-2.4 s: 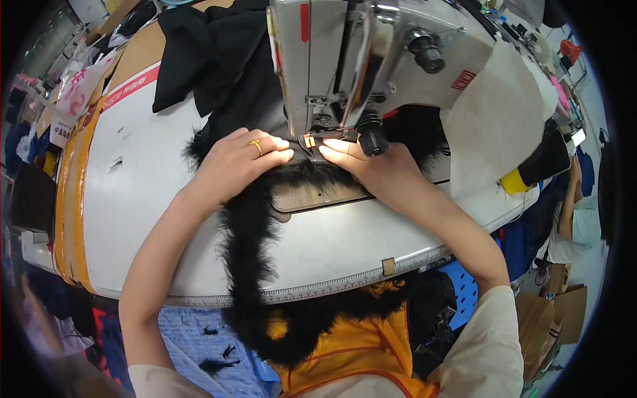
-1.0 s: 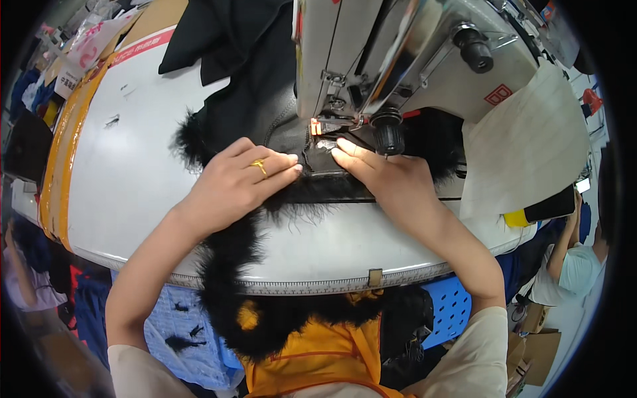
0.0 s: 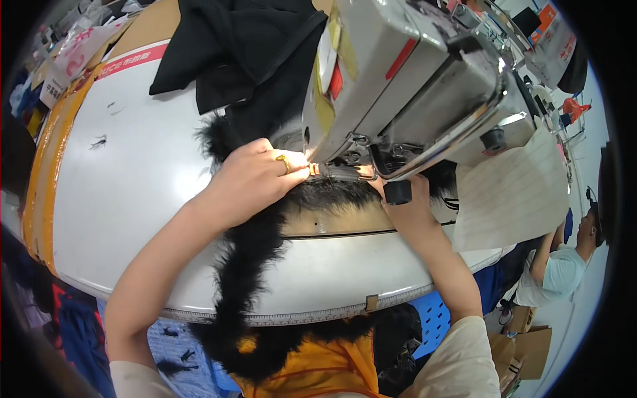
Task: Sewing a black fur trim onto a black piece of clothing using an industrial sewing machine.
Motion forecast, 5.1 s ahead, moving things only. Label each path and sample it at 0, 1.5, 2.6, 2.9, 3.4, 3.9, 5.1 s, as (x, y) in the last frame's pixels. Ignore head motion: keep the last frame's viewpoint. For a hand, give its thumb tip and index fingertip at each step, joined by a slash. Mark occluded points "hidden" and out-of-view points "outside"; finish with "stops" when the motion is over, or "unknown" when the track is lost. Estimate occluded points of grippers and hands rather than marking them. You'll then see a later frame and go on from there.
black garment: (289, 134) (286, 183) (284, 132) (286, 122) (305, 183) (316, 183) (323, 175)
black fur trim: (244, 261) (208, 308) (228, 275) (225, 274) (218, 288) (222, 279) (225, 270)
left hand: (288, 184)/(302, 172) (259, 224)/(270, 212) (292, 181)/(302, 177) (279, 176)/(290, 170) (273, 204)/(290, 193) (276, 198)/(286, 191) (263, 183)/(283, 173)
right hand: (370, 179)/(379, 187) (335, 199)/(318, 184) (372, 176)/(377, 182) (369, 172)/(372, 177) (349, 207)/(326, 189) (357, 189)/(346, 180) (378, 182)/(374, 180)

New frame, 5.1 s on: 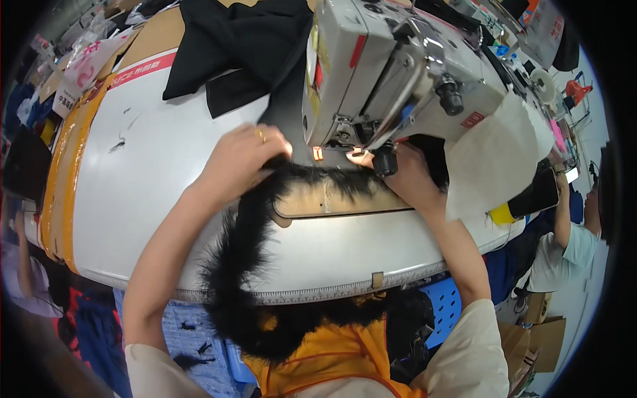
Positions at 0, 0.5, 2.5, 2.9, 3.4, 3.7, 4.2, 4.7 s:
black garment: (323, 161) (306, 170) (325, 180) (308, 182) (328, 175) (334, 172) (335, 168) (334, 166)
black fur trim: (237, 254) (229, 262) (152, 171) (163, 192) (170, 190) (175, 182) (178, 178) (174, 183)
left hand: (269, 171)/(285, 160) (273, 191)/(288, 179) (275, 191)/(298, 180) (272, 189)/(295, 177) (276, 181)/(297, 173) (282, 174)/(308, 167) (283, 172)/(303, 164) (279, 164)/(296, 156)
right hand: (377, 166)/(372, 165) (353, 183)/(328, 165) (370, 182)/(352, 169) (346, 194)/(316, 178) (358, 178)/(348, 171) (358, 178)/(363, 176) (359, 172)/(361, 170) (361, 169)/(358, 165)

